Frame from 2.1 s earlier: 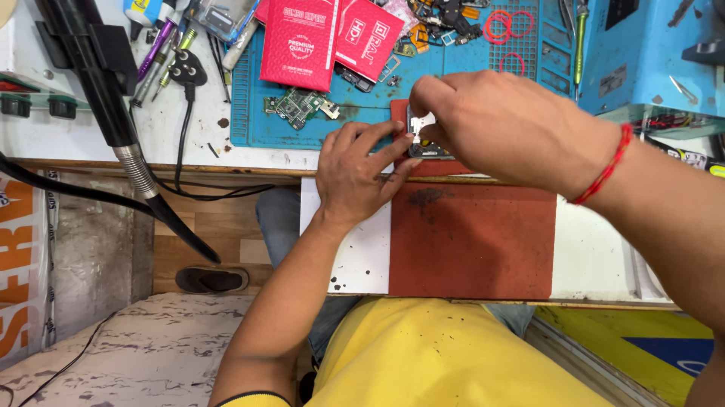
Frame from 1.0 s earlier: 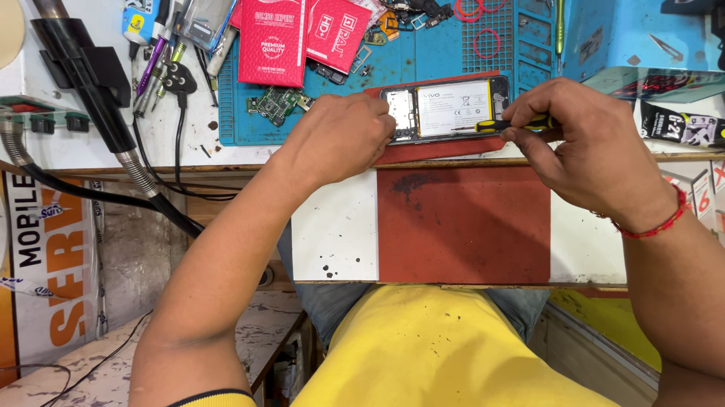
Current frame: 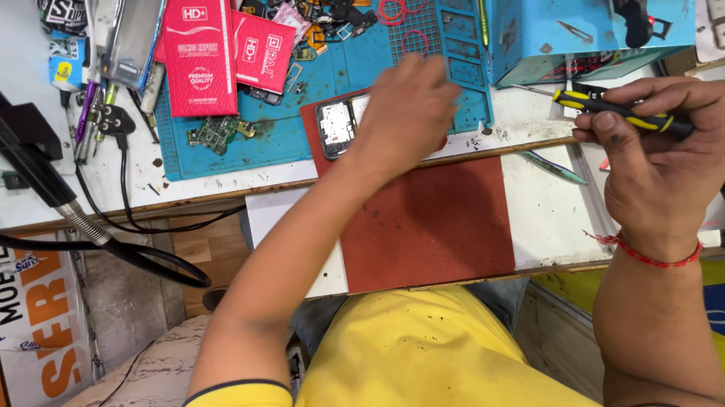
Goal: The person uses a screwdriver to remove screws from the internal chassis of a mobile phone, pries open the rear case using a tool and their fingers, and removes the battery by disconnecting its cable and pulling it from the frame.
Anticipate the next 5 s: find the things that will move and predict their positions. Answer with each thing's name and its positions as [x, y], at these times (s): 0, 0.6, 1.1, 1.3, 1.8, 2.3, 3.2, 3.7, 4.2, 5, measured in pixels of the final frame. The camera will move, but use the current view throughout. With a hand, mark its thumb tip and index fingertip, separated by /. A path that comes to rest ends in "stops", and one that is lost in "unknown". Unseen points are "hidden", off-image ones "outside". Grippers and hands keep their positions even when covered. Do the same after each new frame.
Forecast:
yellow and black screwdriver: [614, 110] [487, 106] [460, 106] [457, 105] [442, 110] [417, 105] [433, 89] [430, 99] [427, 109] [421, 103]
left hand: [447, 121]/[447, 100] [371, 156]/[357, 107] [389, 165]/[389, 140] [390, 164]/[390, 140] [389, 164]/[389, 140] [385, 164]/[388, 140] [384, 156]/[385, 132] [384, 156]/[387, 136] [388, 160]/[387, 140] [400, 140]/[399, 127]
right hand: [610, 124]/[644, 113] [480, 105]/[530, 73] [451, 115]/[487, 88] [449, 114]/[485, 87] [429, 112]/[449, 78] [418, 114]/[417, 99] [436, 101]/[451, 68] [443, 127]/[428, 119] [443, 110]/[452, 80] [429, 118]/[417, 100]

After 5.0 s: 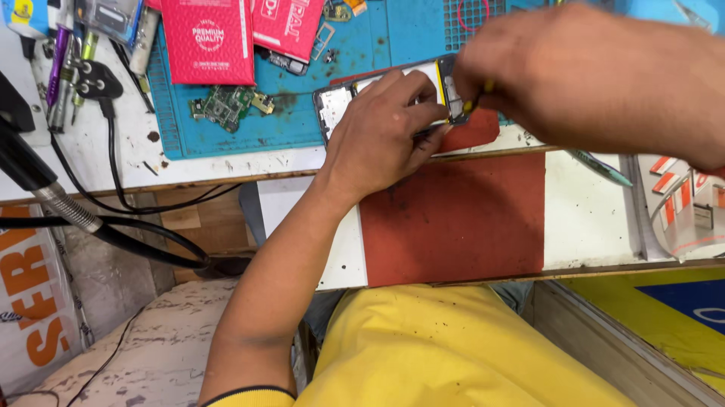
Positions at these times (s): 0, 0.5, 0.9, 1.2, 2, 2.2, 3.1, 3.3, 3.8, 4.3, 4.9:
smartphone with exposed battery: [387, 102] [385, 106] [385, 101] [385, 106] [369, 114] [407, 92] [395, 103] [393, 105] stops
yellow and black screwdriver: [478, 95] [513, 91] [607, 105] [637, 144] [661, 156] [650, 116] [529, 53] [509, 53] [512, 63] [502, 42] [480, 51]
left hand: [441, 133]/[441, 119] [438, 127]/[439, 123] [441, 114]/[435, 111] [440, 122]/[434, 121] [485, 108]/[494, 70] [458, 138]/[438, 51] [449, 143]/[433, 60] [448, 142]/[432, 63] [445, 143]/[429, 65] stops
right hand: [485, 114]/[473, 92] [517, 101]/[513, 87] [604, 109]/[631, 94] [630, 154]/[665, 147] [659, 157]/[708, 147] [657, 105]/outside [509, 48]/[577, 30] [489, 71]/[549, 43] [483, 79]/[554, 39] [490, 61]/[504, 18] [488, 62]/[478, 53]

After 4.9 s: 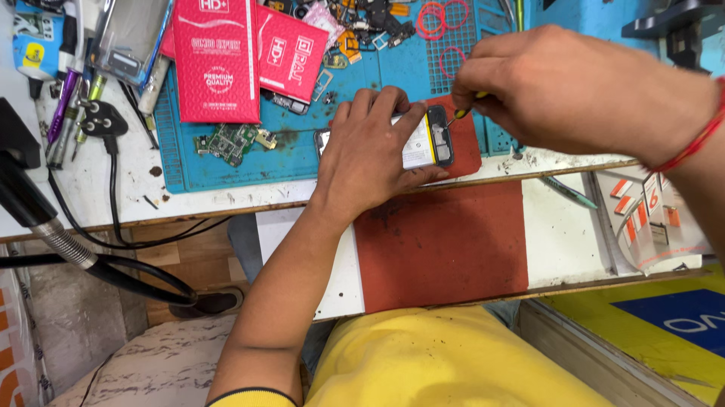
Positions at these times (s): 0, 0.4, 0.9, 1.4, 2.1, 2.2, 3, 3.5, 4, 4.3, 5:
yellow and black screwdriver: [473, 99] [483, 90] [499, 97] [572, 150] [598, 179] [596, 179] [569, 151] [510, 133] [490, 110] [484, 106] [462, 76]
left hand: [436, 175]/[424, 107] [441, 178]/[425, 107] [435, 149]/[427, 115] [436, 124]/[434, 120] [493, 130]/[503, 124] [481, 133]/[495, 128] [420, 100]/[425, 101] [437, 182]/[419, 113] [431, 180]/[411, 114] [428, 177]/[409, 114] [430, 177]/[419, 112]
right hand: [480, 108]/[471, 101] [470, 111]/[478, 79] [494, 114]/[491, 88] [566, 149]/[583, 135] [596, 178]/[620, 176] [596, 179]/[619, 180] [566, 155]/[599, 147] [489, 131]/[516, 128] [476, 108]/[499, 106] [468, 106]/[487, 98] [442, 100]/[459, 69]

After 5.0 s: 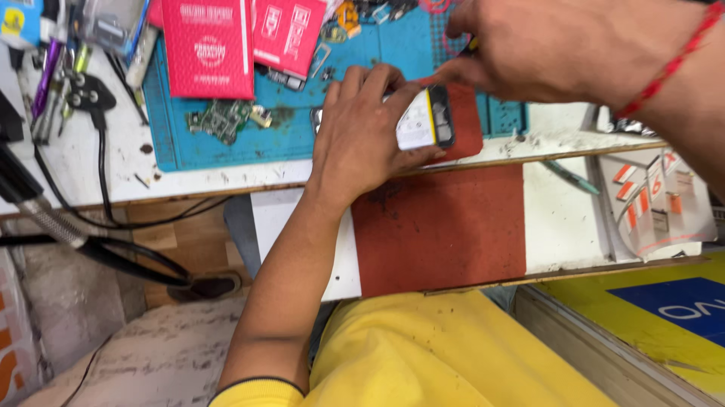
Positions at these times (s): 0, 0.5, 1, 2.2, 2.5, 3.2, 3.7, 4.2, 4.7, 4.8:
yellow and black screwdriver: [469, 47] [464, 59] [461, 48] [560, 90] [618, 119] [638, 146] [553, 74] [517, 73] stops
left hand: [434, 156]/[424, 87] [435, 156]/[420, 87] [433, 156]/[423, 84] [427, 81]/[423, 79] [426, 104]/[421, 91] [513, 104]/[509, 99] [467, 153]/[440, 89] [466, 155]/[435, 87] stops
right hand: [447, 74]/[466, 41] [458, 74]/[444, 60] [475, 56]/[477, 42] [571, 100]/[567, 89] [608, 124]/[639, 121] [627, 147]/[660, 149] [546, 67]/[620, 40] [500, 73]/[562, 61] stops

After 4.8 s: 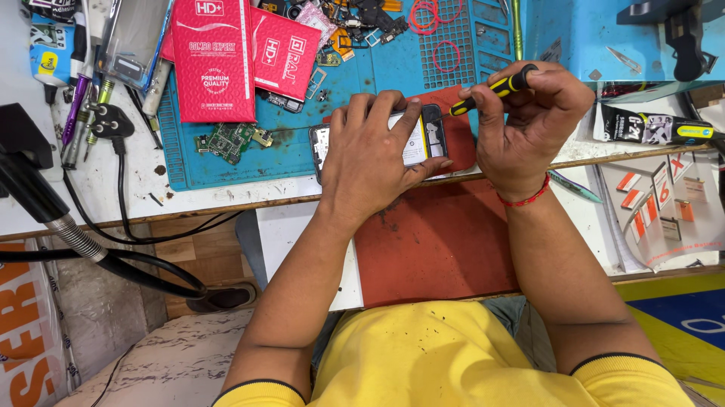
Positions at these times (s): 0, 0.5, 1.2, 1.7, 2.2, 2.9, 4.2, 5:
smartphone with exposed battery: [383, 140] [384, 139] [377, 145] [374, 143] [372, 146] [372, 145] [376, 154] [374, 148]
yellow and black screwdriver: [492, 90] [478, 96] [460, 97] [461, 88] [450, 97] [450, 95] [602, 157] [507, 227]
left hand: [448, 168]/[415, 103] [443, 165]/[415, 101] [436, 166]/[411, 104] [438, 167]/[407, 104] [436, 165]/[404, 103] [434, 163]/[406, 103] [456, 121]/[452, 118] [381, 197]/[389, 126]
right hand: [476, 92]/[533, 77] [462, 93]/[508, 82] [433, 105]/[479, 81] [440, 106]/[475, 70] [457, 107]/[453, 86] [457, 106]/[454, 75] [590, 154]/[612, 147] [510, 231]/[515, 224]

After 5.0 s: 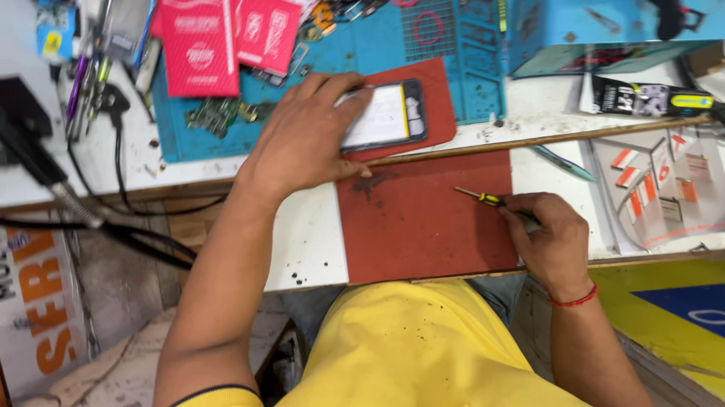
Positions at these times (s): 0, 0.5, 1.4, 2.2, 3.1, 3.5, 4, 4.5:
smartphone with exposed battery: [362, 119] [366, 126] [356, 98] [330, 116] [340, 111] [353, 75] [355, 75] [379, 83]
yellow and black screwdriver: [501, 203] [484, 197] [514, 203] stops
left hand: [367, 168]/[373, 92] [349, 170]/[368, 105] [351, 103]/[353, 62] [352, 129]/[328, 94] [351, 116]/[334, 81] [366, 75]/[348, 37] [374, 72]/[356, 37] [403, 104]/[386, 55]
right hand: [506, 211]/[511, 203] [485, 212]/[492, 208] [431, 176]/[418, 169] [395, 179]/[393, 168] [567, 138]/[565, 112] [419, 136]/[415, 125] [416, 133]/[414, 126] [415, 86]/[419, 75]

